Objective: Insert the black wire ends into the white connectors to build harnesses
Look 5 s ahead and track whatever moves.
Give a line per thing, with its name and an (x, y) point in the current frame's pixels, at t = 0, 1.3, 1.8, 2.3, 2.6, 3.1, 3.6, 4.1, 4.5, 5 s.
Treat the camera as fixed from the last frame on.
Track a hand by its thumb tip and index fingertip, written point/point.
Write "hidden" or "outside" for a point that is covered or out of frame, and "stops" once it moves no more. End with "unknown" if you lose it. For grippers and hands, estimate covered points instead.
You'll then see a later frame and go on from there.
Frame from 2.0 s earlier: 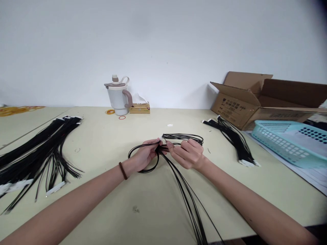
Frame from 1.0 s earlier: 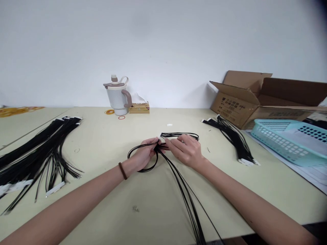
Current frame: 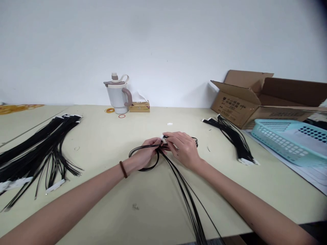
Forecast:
left hand: (165, 139)/(164, 145) (158, 139)/(160, 140) (159, 139)/(159, 140) (157, 137)/(157, 139) (161, 138)/(162, 139) (162, 137)/(163, 141) (161, 138)/(161, 144) (162, 138)/(163, 145) (160, 137)/(161, 141) (158, 137)/(161, 140)
right hand: (169, 141)/(166, 142) (168, 146)/(165, 147) (165, 149)/(159, 148) (212, 113)/(208, 111) (168, 143)/(169, 145) (167, 143)/(169, 147) (168, 143)/(170, 148) (169, 143)/(169, 149) (171, 139)/(172, 140) (185, 129)/(185, 123)

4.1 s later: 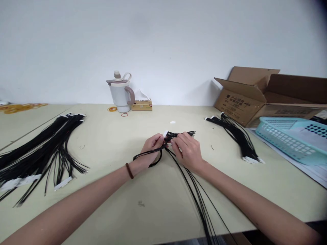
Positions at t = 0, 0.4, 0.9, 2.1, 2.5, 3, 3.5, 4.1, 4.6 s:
right hand: (173, 141)/(173, 146) (175, 137)/(176, 138) (189, 127)/(189, 121) (171, 144)/(166, 145) (170, 144)/(166, 145) (169, 144)/(166, 145) (170, 143)/(166, 145) (169, 143)/(166, 146) (169, 142)/(165, 142)

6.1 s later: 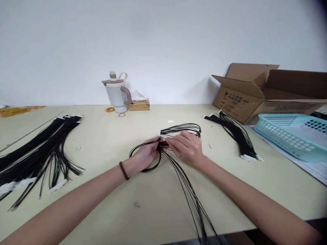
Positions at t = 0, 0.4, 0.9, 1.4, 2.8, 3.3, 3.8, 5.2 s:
right hand: (169, 141)/(167, 142) (171, 140)/(169, 140) (171, 138)/(169, 141) (170, 138)/(168, 142) (171, 137)/(165, 139) (180, 131)/(179, 131) (170, 142)/(171, 143) (173, 138)/(174, 144)

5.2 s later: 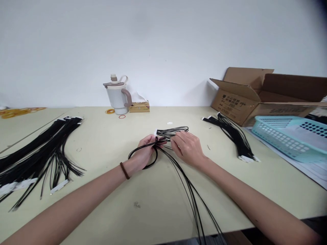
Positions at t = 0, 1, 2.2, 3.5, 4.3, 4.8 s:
left hand: (159, 136)/(161, 140) (158, 136)/(161, 141) (161, 139)/(160, 142) (160, 140)/(159, 140) (160, 141)/(160, 141) (153, 136)/(155, 137)
right hand: (173, 140)/(174, 146) (171, 141)/(173, 149) (184, 129)/(186, 126) (167, 147)/(164, 149) (166, 147)/(164, 148) (194, 122)/(187, 128)

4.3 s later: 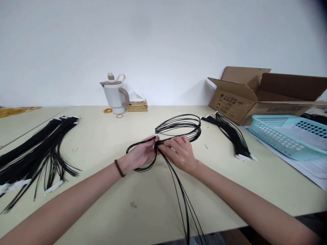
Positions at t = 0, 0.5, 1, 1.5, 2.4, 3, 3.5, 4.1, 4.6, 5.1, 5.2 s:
left hand: (157, 140)/(157, 141) (151, 136)/(152, 137) (155, 137)/(155, 138) (156, 139)/(157, 140) (161, 141)/(160, 144) (162, 140)/(161, 145) unknown
right hand: (163, 147)/(161, 148) (191, 121)/(184, 127) (169, 140)/(166, 141) (170, 139)/(168, 140) (168, 141)/(167, 143) (167, 141)/(166, 145) (184, 129)/(182, 127) (165, 152)/(159, 154) (164, 151)/(161, 152) (188, 121)/(182, 124) (198, 114)/(192, 116)

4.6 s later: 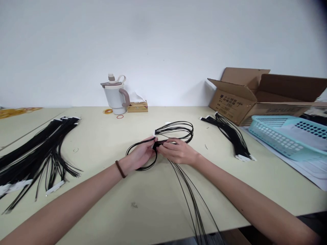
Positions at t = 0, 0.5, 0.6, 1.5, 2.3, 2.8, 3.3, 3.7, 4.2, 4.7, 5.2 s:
left hand: (157, 139)/(157, 139) (153, 135)/(153, 136) (153, 135)/(153, 136) (156, 136)/(156, 138) (156, 135)/(158, 139) (158, 137)/(161, 143) (160, 138)/(159, 144) (160, 139)/(161, 145) (160, 138)/(160, 144) (157, 136)/(156, 140) (156, 136)/(155, 138)
right hand: (164, 149)/(160, 151) (188, 120)/(182, 123) (198, 113)/(192, 115) (168, 140)/(168, 143) (168, 141)/(169, 147) (166, 141)/(166, 145) (167, 142)/(166, 147) (166, 140)/(166, 145) (166, 140)/(166, 144) (185, 126)/(186, 124) (165, 146)/(161, 147)

